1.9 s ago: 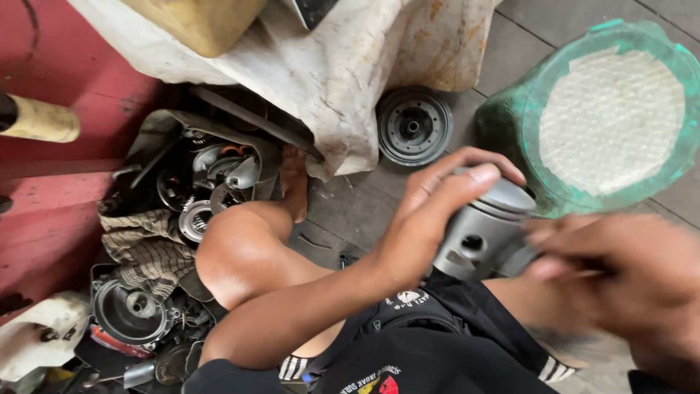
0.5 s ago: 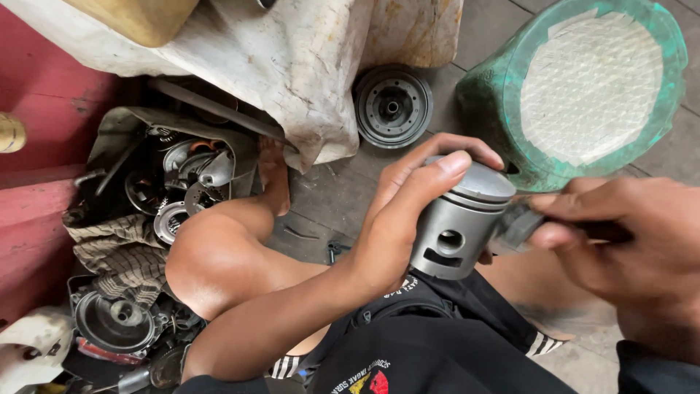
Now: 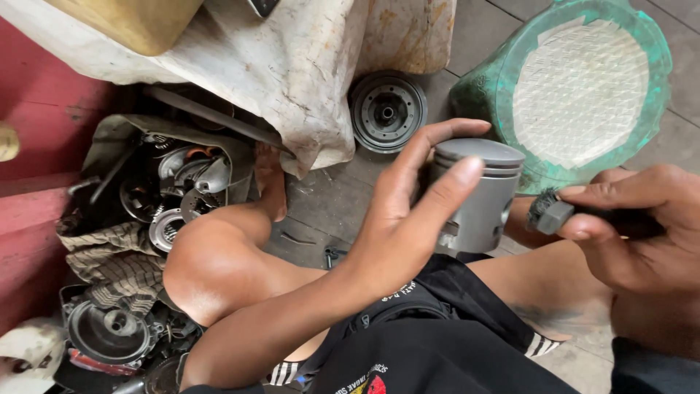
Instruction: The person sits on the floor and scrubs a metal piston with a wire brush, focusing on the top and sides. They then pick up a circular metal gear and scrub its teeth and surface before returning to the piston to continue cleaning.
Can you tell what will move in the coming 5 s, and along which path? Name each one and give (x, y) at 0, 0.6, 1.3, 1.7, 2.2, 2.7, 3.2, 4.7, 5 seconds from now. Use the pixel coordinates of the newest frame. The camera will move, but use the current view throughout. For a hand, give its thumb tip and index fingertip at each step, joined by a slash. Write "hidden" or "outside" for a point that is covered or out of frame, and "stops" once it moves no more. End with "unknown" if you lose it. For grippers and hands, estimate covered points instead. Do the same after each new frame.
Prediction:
gray metal piston: (475, 197) (471, 207) (458, 199) (467, 202) (456, 208) (455, 203) (457, 204) (470, 195) (476, 196)
black-handled wire brush: (591, 219) (541, 234) (497, 265) (560, 211) (534, 237) (497, 260) (504, 239) (523, 219) (535, 205)
left hand: (467, 166)/(486, 132) (469, 162)/(488, 154) (467, 160)/(477, 146) (449, 158)/(476, 140) (487, 180)/(486, 155) (455, 153)/(466, 153) (459, 156)/(463, 150) (499, 183)/(485, 149) (483, 163)/(483, 146)
right hand: (565, 218)/(566, 190) (507, 243)/(511, 213) (502, 255)/(502, 237) (517, 225)/(521, 215) (512, 241)/(520, 216) (496, 252)/(509, 241) (493, 239)/(503, 224) (518, 223)/(525, 201) (523, 217)/(528, 195)

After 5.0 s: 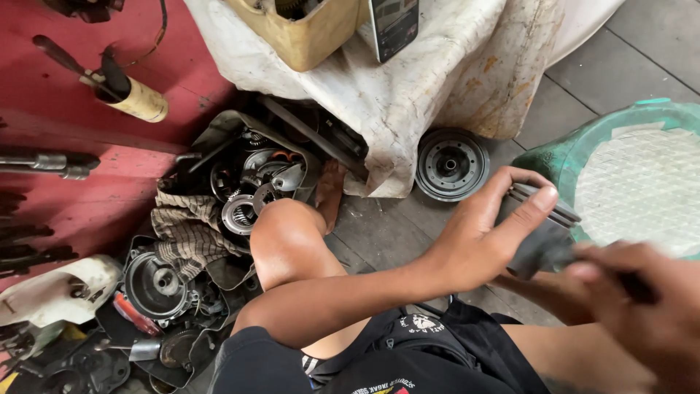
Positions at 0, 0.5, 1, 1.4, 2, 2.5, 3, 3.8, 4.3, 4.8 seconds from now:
black-handled wire brush: (585, 265) (564, 277) (563, 274) (575, 269) (585, 263) (558, 281) (577, 266) (604, 258) (575, 272) (562, 280)
right hand: (571, 274)/(579, 255) (562, 269)/(573, 255) (555, 274)/(564, 259) (560, 272)/(572, 255) (563, 270)/(571, 253) (556, 271)/(566, 258) (560, 267)/(570, 254) (566, 266)/(577, 252) (562, 271)/(574, 255) (556, 281)/(562, 260)

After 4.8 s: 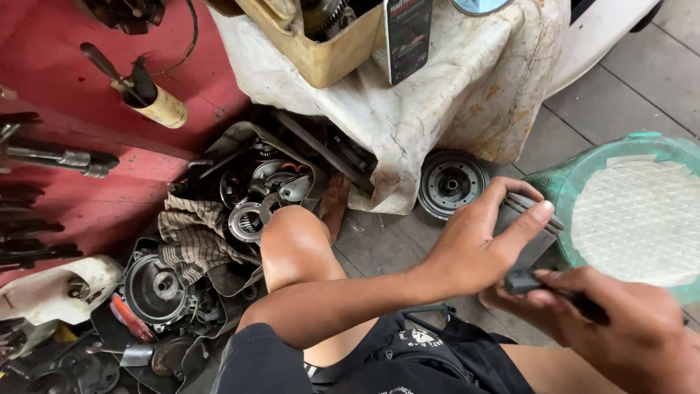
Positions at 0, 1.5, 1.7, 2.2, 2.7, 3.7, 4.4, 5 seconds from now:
black-handled wire brush: (557, 292) (554, 294) (579, 277) (568, 280) (545, 300) (578, 283) (575, 286) (585, 280)
left hand: (545, 210)/(540, 203) (546, 211)/(541, 202) (542, 214)/(540, 205) (538, 210)/(540, 202) (538, 207)/(538, 202) (535, 201)/(535, 197) (528, 193)/(531, 194) (527, 193)/(534, 197)
right hand: (551, 293)/(556, 273) (547, 292)/(555, 274) (548, 287)/(562, 271) (546, 291)/(559, 278) (542, 300)/(551, 279) (559, 284)/(564, 265) (562, 283)/(568, 264) (564, 283)/(571, 264)

